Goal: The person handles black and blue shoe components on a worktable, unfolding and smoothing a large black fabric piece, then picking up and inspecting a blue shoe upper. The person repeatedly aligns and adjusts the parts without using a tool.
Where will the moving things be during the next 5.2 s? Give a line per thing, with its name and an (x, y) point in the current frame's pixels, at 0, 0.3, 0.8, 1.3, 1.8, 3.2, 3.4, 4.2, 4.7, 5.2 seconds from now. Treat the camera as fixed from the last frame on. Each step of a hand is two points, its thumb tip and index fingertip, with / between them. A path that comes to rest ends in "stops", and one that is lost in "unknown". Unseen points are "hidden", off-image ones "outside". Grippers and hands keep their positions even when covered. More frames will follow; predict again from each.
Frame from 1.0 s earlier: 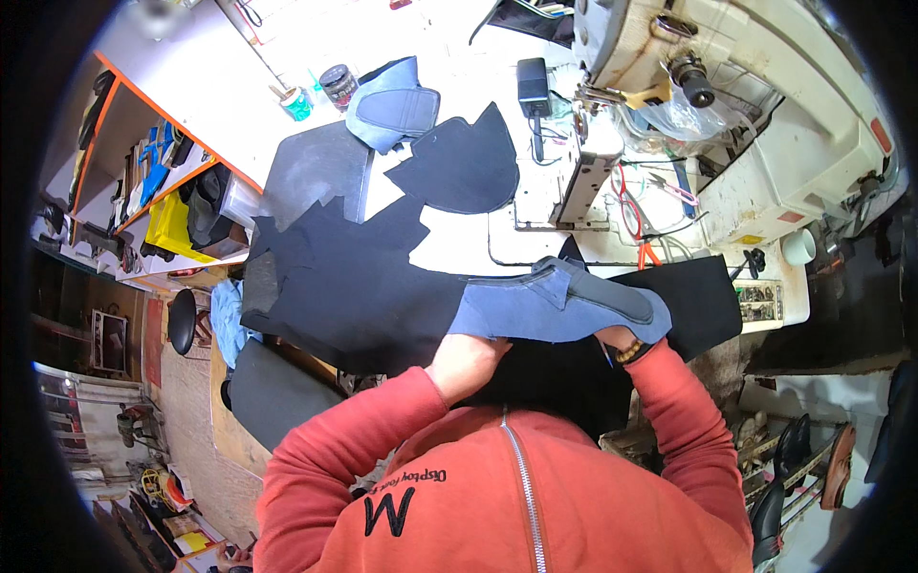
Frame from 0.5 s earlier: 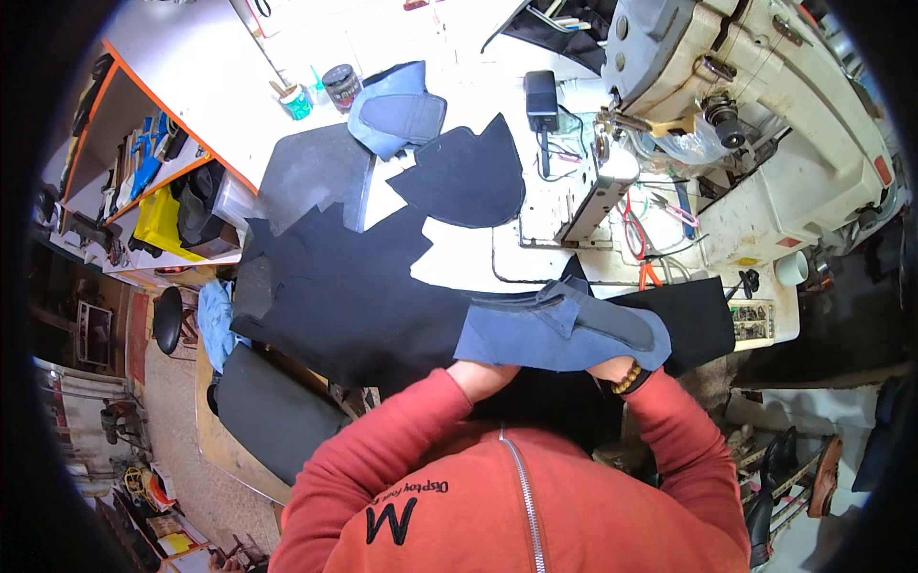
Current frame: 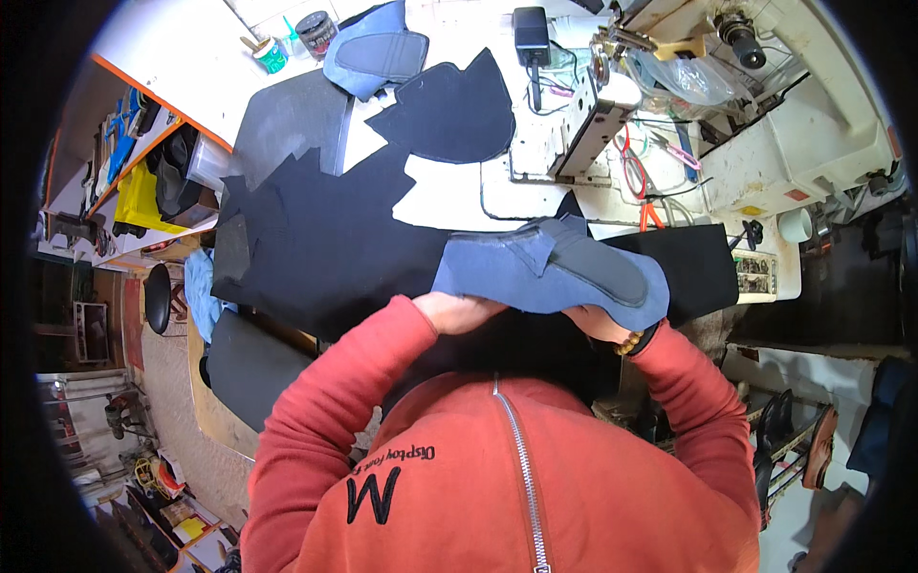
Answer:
blue shoe upper with dark grey vamp panel: (552, 272) (551, 263) (549, 266) (549, 265) (548, 267) (513, 295) (506, 291) (501, 294) (476, 308) (481, 295)
thin marking pen with blue end: (565, 321) (542, 312) (489, 308) (511, 305) (502, 316) (483, 236) (476, 237) (500, 224) (382, 200) (592, 178)
right hand: (563, 294)/(558, 267) (543, 294)/(538, 281) (504, 315)/(500, 309) (525, 308)/(520, 302) (505, 337)/(509, 327) (509, 252)/(500, 239) (497, 253)/(490, 242) (521, 296)/(503, 260) (406, 265)/(403, 247) (567, 214)/(555, 172)

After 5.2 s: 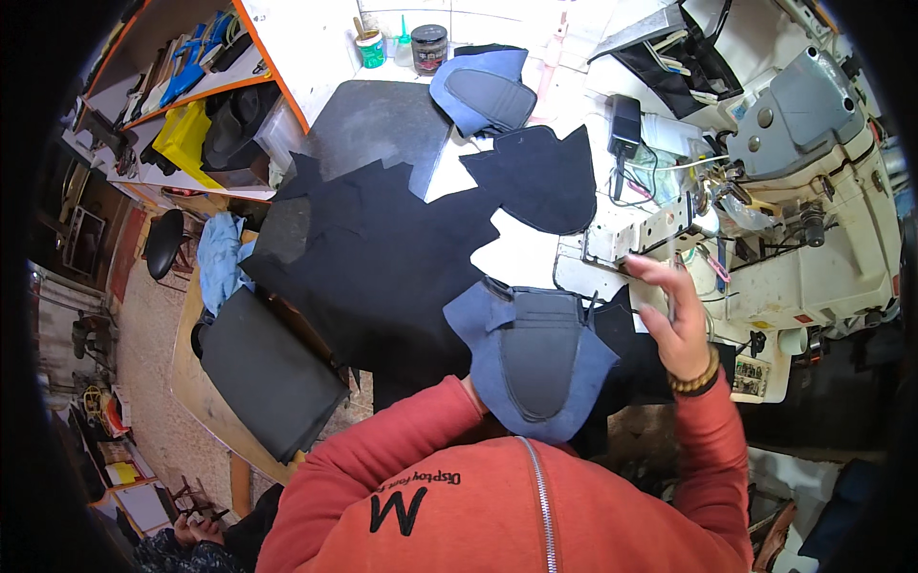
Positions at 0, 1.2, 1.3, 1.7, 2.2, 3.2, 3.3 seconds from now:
blue shoe upper with dark grey vamp panel: (534, 355) (467, 287) (463, 295) (488, 315) (471, 323) (462, 327) (462, 326)
thin marking pen with blue end: (670, 286) (555, 276) (554, 277) (602, 283) (578, 291) stops
left hand: (553, 378)/(566, 341) (459, 303)/(455, 286) (460, 319)/(455, 299) (494, 320)/(498, 294) (466, 306)/(461, 271) (456, 319)/(446, 283) (456, 317)/(446, 282)
right hand: (641, 309)/(644, 274) (528, 346)/(555, 294) (528, 350)/(553, 294) (563, 355)/(578, 298) (558, 358)/(560, 308) stops

